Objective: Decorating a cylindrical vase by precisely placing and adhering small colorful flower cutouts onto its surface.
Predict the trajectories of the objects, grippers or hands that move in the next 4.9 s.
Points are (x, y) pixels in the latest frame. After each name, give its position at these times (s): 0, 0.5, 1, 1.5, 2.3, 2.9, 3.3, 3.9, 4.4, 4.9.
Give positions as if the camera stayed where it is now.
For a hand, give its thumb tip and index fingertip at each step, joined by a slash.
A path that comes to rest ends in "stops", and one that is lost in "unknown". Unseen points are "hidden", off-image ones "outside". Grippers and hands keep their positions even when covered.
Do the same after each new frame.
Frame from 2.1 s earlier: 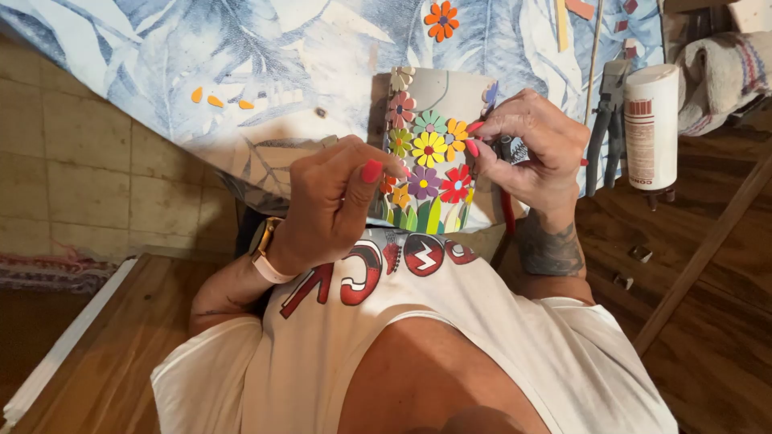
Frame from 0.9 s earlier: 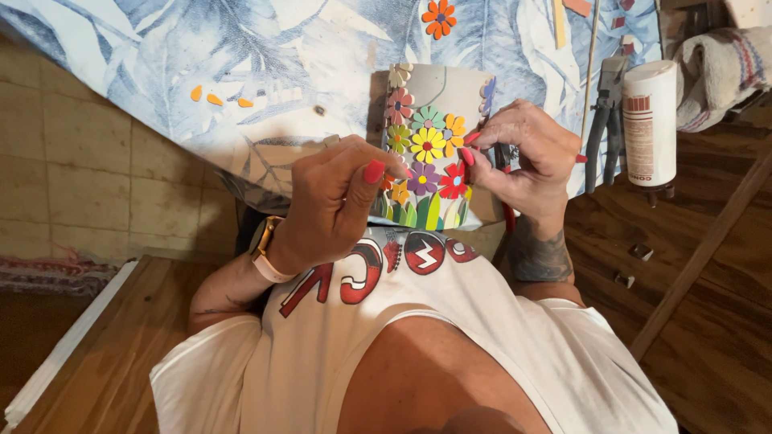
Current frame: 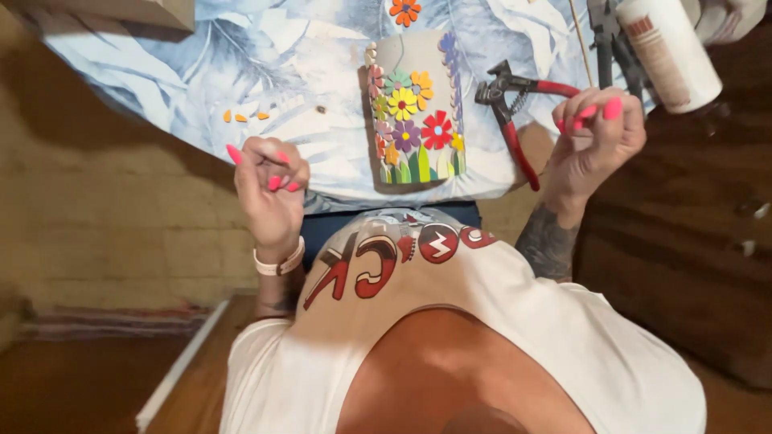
left hand: (232, 153)/(281, 167) (199, 191)/(253, 201) (209, 143)/(224, 136) (269, 80)/(249, 78) (262, 47)/(230, 30) (263, 85)/(248, 61) (253, 70)/(243, 52) (232, 56)/(235, 47) (242, 69)/(244, 61) (272, 79)/(258, 57)
right hand: (605, 101)/(589, 121) (607, 118)/(592, 138) (616, 118)/(602, 141) (580, 106)/(566, 130) (508, 33)/(513, 43) (535, 16)/(530, 48) outside/(499, 4) outside outside outside

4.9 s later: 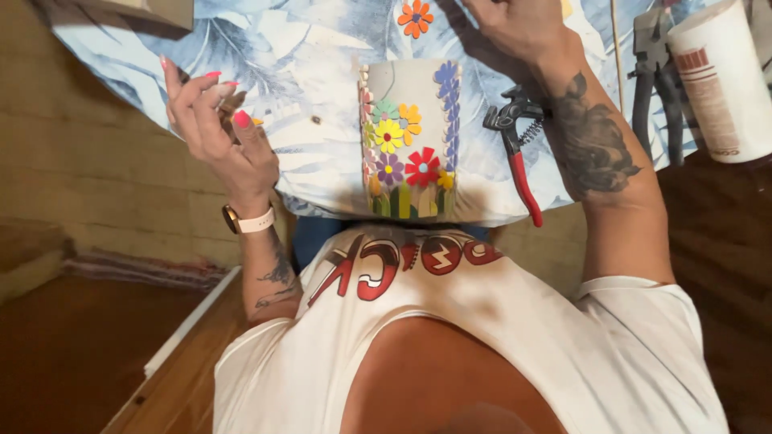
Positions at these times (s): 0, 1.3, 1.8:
left hand: (238, 121)/(235, 85) (217, 120)/(219, 87) (215, 131)/(217, 91)
right hand: (456, 4)/(484, 17) outside outside/(500, 10)

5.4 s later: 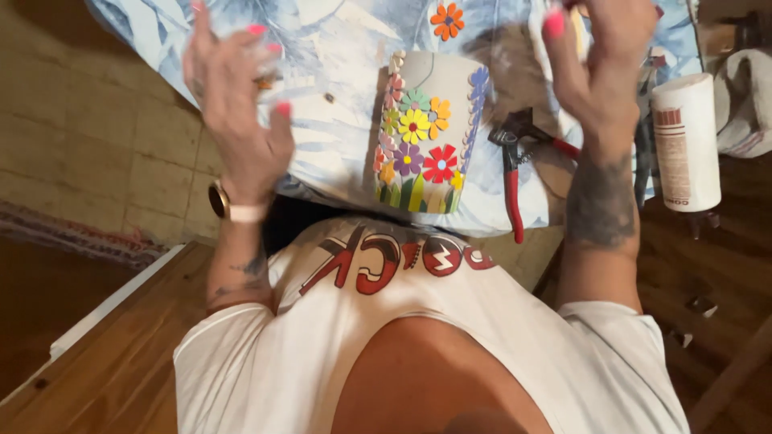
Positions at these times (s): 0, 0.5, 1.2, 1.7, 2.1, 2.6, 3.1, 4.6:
left hand: (279, 100)/(276, 54) (383, 187)/(403, 129) (366, 192)/(388, 130) (365, 198)/(390, 139) (371, 213)/(402, 139) (377, 223)/(404, 147) (377, 215)/(402, 138) (379, 215)/(401, 138)
right hand: (558, 30)/(542, 8) (453, 128)/(463, 116) (433, 134)/(436, 118) (432, 140)/(435, 127) (438, 142)/(436, 133) stops

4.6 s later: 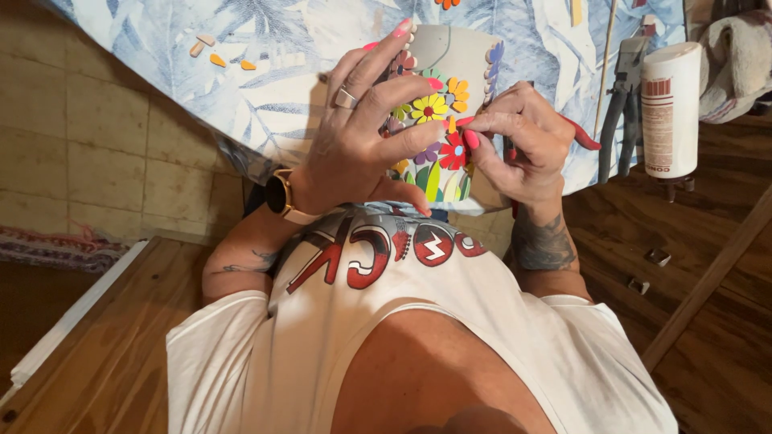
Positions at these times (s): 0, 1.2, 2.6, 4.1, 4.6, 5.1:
left hand: (426, 216)/(439, 128) (414, 219)/(429, 128) (417, 214)/(434, 128) (422, 206)/(444, 104) (421, 211)/(437, 112) (418, 212)/(433, 116)
right hand: (469, 129)/(467, 122) (466, 112)/(480, 103) (465, 116)/(474, 114) (472, 111)/(471, 104) stops

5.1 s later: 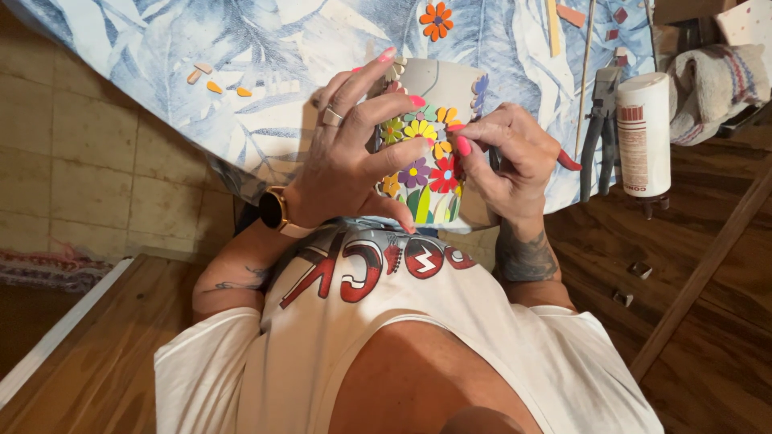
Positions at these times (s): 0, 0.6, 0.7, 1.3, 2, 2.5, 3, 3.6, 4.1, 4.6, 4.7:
right hand: (461, 135)/(459, 129) (458, 137)/(455, 130) (458, 137)/(455, 130) (454, 139)/(452, 132) (463, 148)/(459, 146) (458, 151)/(461, 147) (461, 151)/(459, 145) (459, 154)/(457, 141) (459, 155)/(457, 141) (469, 154)/(463, 145) (471, 154)/(463, 145)

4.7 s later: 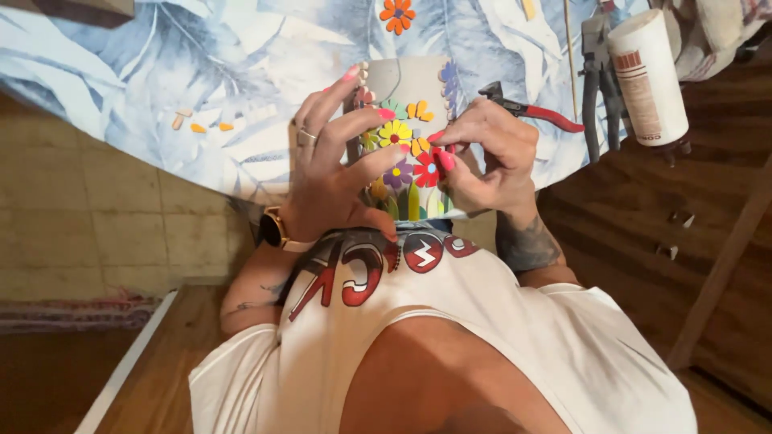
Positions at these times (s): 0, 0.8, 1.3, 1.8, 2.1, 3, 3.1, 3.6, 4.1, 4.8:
small orange petal tile: (427, 116) (427, 116) (427, 116) (427, 116) (427, 116) (427, 121) (428, 126) (429, 135) (427, 139) (424, 143)
left hand: (395, 238)/(402, 149) (394, 241)/(402, 146) (394, 240)/(403, 146) (393, 240)/(404, 146) (394, 242)/(403, 147) (382, 245)/(388, 145) (382, 244)/(385, 146) (379, 243)/(385, 144) (377, 244)/(382, 142) (375, 245)/(378, 149)
right hand: (446, 146)/(436, 139) (444, 151)/(438, 141) (443, 153)/(437, 142) (443, 152)/(437, 142) (442, 153)/(435, 143) (436, 123)/(440, 116) (438, 126)/(439, 120) (435, 132)/(440, 126) (432, 135)/(436, 130) (429, 138)/(434, 134)

